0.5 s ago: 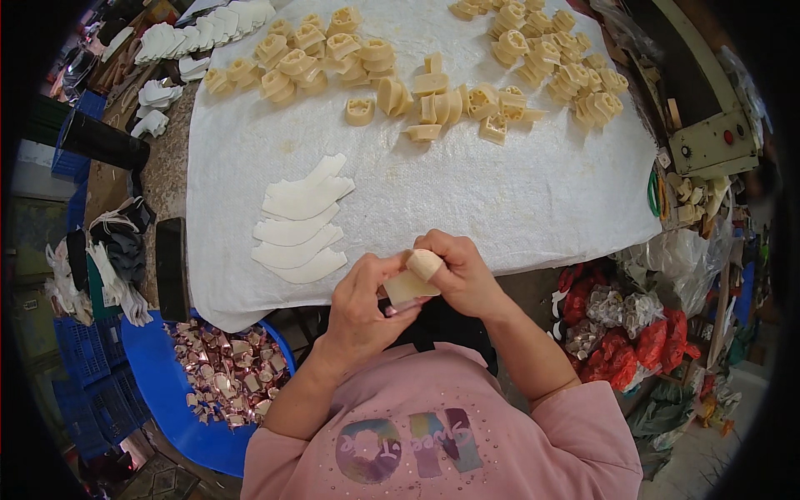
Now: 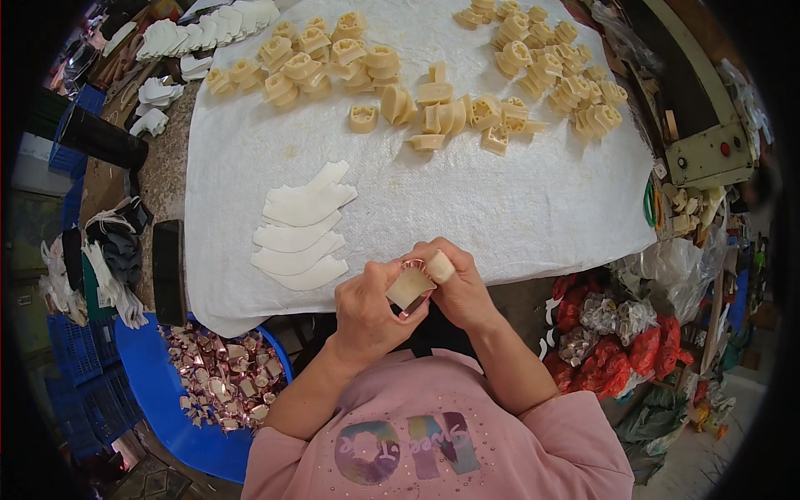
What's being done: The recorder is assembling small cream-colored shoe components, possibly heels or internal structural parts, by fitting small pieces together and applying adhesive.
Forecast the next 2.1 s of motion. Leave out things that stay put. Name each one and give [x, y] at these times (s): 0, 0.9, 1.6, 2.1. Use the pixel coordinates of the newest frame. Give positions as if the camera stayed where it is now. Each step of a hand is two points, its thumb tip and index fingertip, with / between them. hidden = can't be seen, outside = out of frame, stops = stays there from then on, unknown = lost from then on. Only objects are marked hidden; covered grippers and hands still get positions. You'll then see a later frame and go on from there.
cream shoe heel with metallic pink covering: [410, 285] [381, 279] [190, 377] hidden
left hand: [423, 293]/[396, 267] [394, 277]/[362, 263] [194, 365]/[170, 360] [318, 259]/[315, 238]
right hand: [425, 258]/[405, 264] [405, 259]/[387, 240] [368, 217]/[340, 199] [340, 219]/[343, 217]

